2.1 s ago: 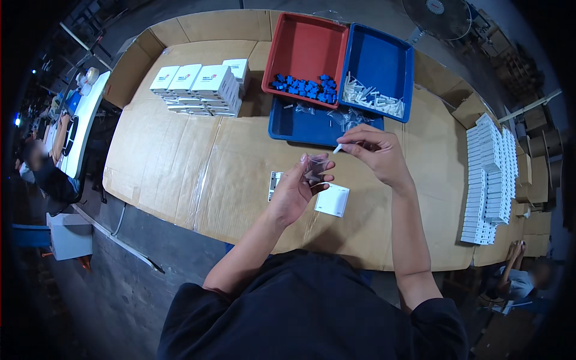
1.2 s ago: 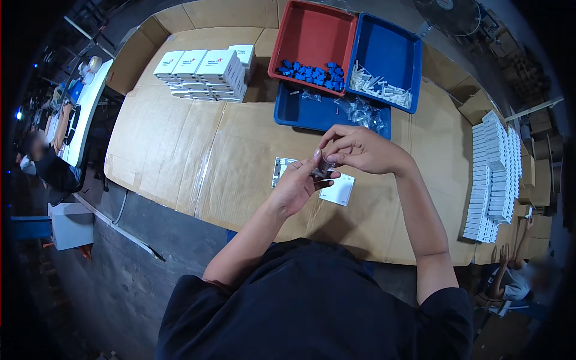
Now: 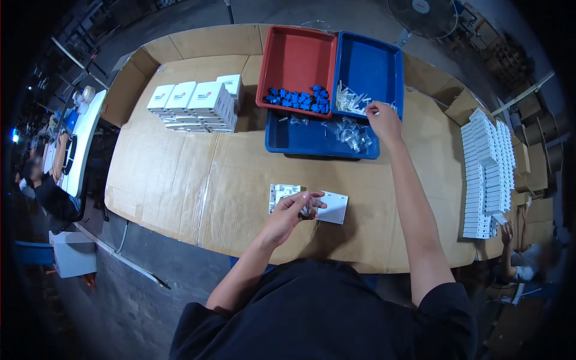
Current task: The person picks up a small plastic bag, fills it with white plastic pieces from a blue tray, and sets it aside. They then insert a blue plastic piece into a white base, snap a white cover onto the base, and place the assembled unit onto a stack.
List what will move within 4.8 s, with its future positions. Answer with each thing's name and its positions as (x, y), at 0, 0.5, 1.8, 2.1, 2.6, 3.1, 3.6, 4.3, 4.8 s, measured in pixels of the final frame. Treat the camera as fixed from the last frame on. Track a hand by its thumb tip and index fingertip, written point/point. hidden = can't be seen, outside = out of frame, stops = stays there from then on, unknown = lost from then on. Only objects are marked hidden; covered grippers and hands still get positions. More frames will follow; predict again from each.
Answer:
small clear plastic bag: (309, 207) (308, 205) (323, 194) (320, 197) (325, 191) (321, 185) (319, 187) (323, 192) (322, 193)
small white plastic peg: hidden (381, 93) (326, 187) hidden hidden hidden hidden hidden hidden
left hand: (305, 192)/(321, 196) (299, 190)/(319, 192) (313, 180)/(332, 185) (311, 181)/(326, 186) (320, 191)/(327, 191) (312, 184)/(312, 179) (312, 185)/(312, 180) (318, 188)/(317, 184) (315, 187)/(317, 187)
right hand: (363, 112)/(365, 111) (377, 100)/(378, 102) (331, 184)/(328, 180) (330, 189)/(326, 186) (332, 188)/(331, 180) (326, 184)/(325, 171) (329, 183)/(328, 178) (326, 187)/(324, 183) (326, 190)/(326, 187)

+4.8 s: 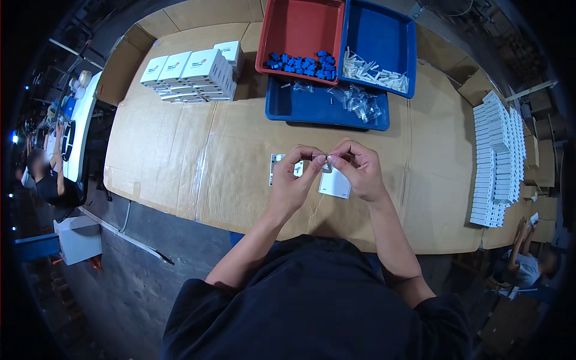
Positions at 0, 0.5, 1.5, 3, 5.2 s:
small clear plastic bag: (327, 165) (326, 167) (324, 162) (299, 165) (288, 174)
left hand: (319, 158)/(321, 157) (308, 160)/(314, 161) (312, 162)/(311, 155) (290, 166)/(291, 157) (278, 182)/(279, 175)
right hand: (331, 161)/(331, 158) (338, 169)/(333, 156) (322, 167)/(321, 159) (311, 169)/(310, 155) (299, 177)/(299, 172)

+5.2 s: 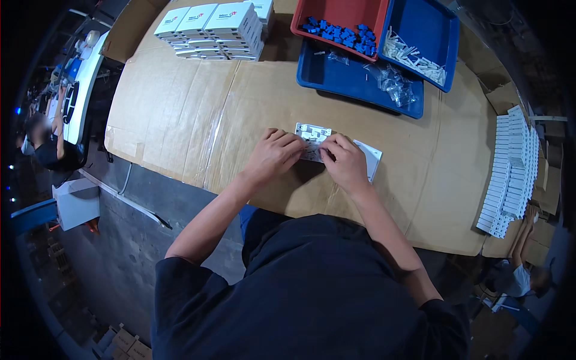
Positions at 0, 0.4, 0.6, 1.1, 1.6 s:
small clear plastic bag: (312, 148) (309, 149) (313, 151) (324, 158) (328, 155)
square white plastic base: (312, 142) (312, 142) (317, 143) (326, 153) (327, 153)
left hand: (300, 154)/(302, 147) (299, 161)/(299, 147) (300, 166)/(303, 150) (315, 176)/(315, 157) (325, 172)/(316, 135)
right hand: (324, 152)/(324, 147) (322, 152)/(325, 149) (327, 155)/(329, 152) (340, 154)/(339, 153) (353, 51)/(351, 41)

